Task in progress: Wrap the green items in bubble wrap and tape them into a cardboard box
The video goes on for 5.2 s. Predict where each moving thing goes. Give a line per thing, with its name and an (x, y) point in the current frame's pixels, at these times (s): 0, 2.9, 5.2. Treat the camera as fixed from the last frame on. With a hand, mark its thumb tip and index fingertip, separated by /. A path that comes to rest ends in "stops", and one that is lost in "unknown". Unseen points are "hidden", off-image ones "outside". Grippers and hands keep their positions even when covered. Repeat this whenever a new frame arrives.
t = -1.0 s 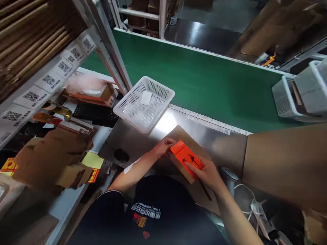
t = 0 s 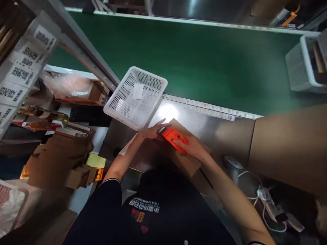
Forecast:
small brown cardboard box: (183, 148) (179, 157) hidden
orange tape dispenser: (175, 139) (171, 151) (213, 157)
left hand: (165, 142)/(169, 125) (163, 153)/(165, 131) unknown
right hand: (172, 141)/(180, 147) (168, 152)/(180, 159) (208, 160)/(208, 164)

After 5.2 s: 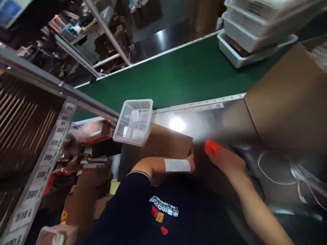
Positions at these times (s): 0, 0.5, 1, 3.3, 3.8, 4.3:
orange tape dispenser: (213, 148) (216, 141) (223, 147) stops
white shipping label: (135, 116) (135, 116) (135, 116) hidden hidden (203, 162)
right hand: (207, 151)/(211, 156) (208, 146)/(216, 145) (205, 177)/(207, 171) unknown

